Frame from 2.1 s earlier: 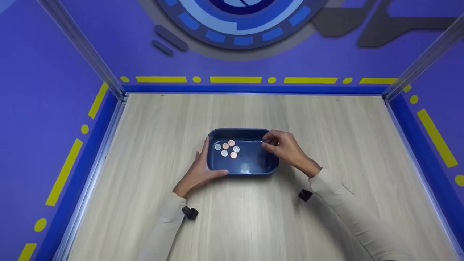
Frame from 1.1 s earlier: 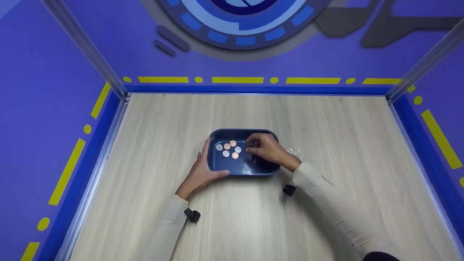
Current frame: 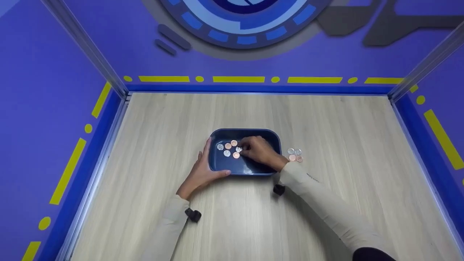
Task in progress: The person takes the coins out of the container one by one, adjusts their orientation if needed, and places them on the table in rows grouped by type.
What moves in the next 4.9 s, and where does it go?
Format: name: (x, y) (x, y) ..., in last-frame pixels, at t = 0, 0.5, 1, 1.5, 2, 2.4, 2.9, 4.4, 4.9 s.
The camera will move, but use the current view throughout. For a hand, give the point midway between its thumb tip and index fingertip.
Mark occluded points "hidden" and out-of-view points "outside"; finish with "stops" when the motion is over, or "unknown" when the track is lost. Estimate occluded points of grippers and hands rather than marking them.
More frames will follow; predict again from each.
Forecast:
silver coin: (239, 149) (242, 154) (249, 154) (260, 149) (272, 145) (279, 148) (287, 148) (306, 153) (305, 152)
right hand: (242, 152) (245, 156) (252, 156) (265, 151) (275, 148) (282, 150) (289, 151) (310, 155) (310, 155)

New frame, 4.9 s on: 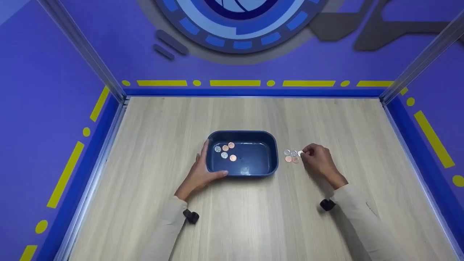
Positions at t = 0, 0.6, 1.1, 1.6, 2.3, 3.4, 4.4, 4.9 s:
right hand: (306, 156) (302, 153) (290, 149) (276, 149) (261, 148) (242, 156) (235, 161) (236, 160)

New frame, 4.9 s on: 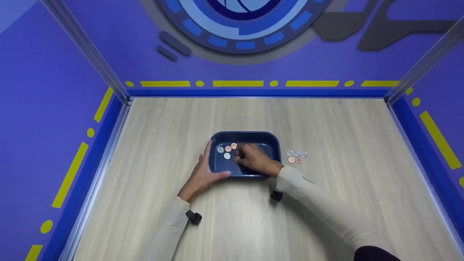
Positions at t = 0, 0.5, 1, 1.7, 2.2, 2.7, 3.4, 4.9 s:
copper coin: (236, 158) (241, 157) (252, 152) (269, 148) (278, 149) (286, 151) (301, 158) (306, 160)
right hand: (239, 161) (243, 157) (255, 153) (271, 150) (280, 151) (288, 153) (303, 159) (310, 163)

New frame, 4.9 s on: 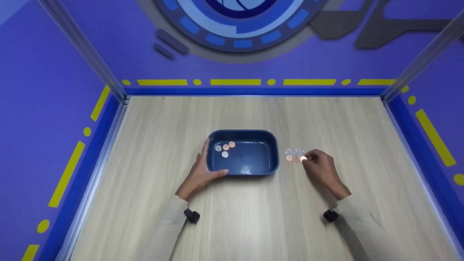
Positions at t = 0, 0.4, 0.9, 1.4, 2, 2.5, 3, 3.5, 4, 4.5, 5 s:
right hand: (307, 161) (307, 162) (306, 161) (302, 151) (282, 142) (267, 142) (254, 144) (242, 148) (235, 151) (234, 153) (234, 155)

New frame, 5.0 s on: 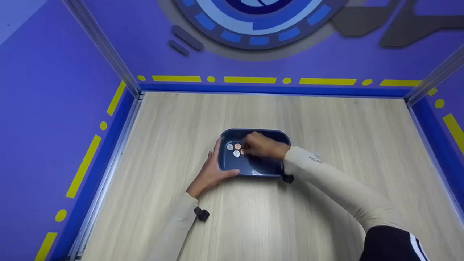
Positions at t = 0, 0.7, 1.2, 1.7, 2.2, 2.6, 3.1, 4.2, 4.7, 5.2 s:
copper coin: (242, 152) (239, 152) (236, 152) (246, 148) (261, 145) (271, 143) (282, 145) (304, 153) (316, 158) (323, 162)
right hand: (246, 154) (238, 157) (237, 155) (247, 151) (262, 149) (273, 146) (283, 148) (308, 156) (319, 161) (325, 164)

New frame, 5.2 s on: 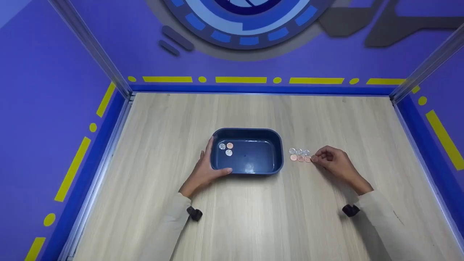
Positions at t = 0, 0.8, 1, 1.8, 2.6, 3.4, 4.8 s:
right hand: (316, 161) (317, 161) (318, 161) (318, 157) (290, 147) (262, 141) (233, 154)

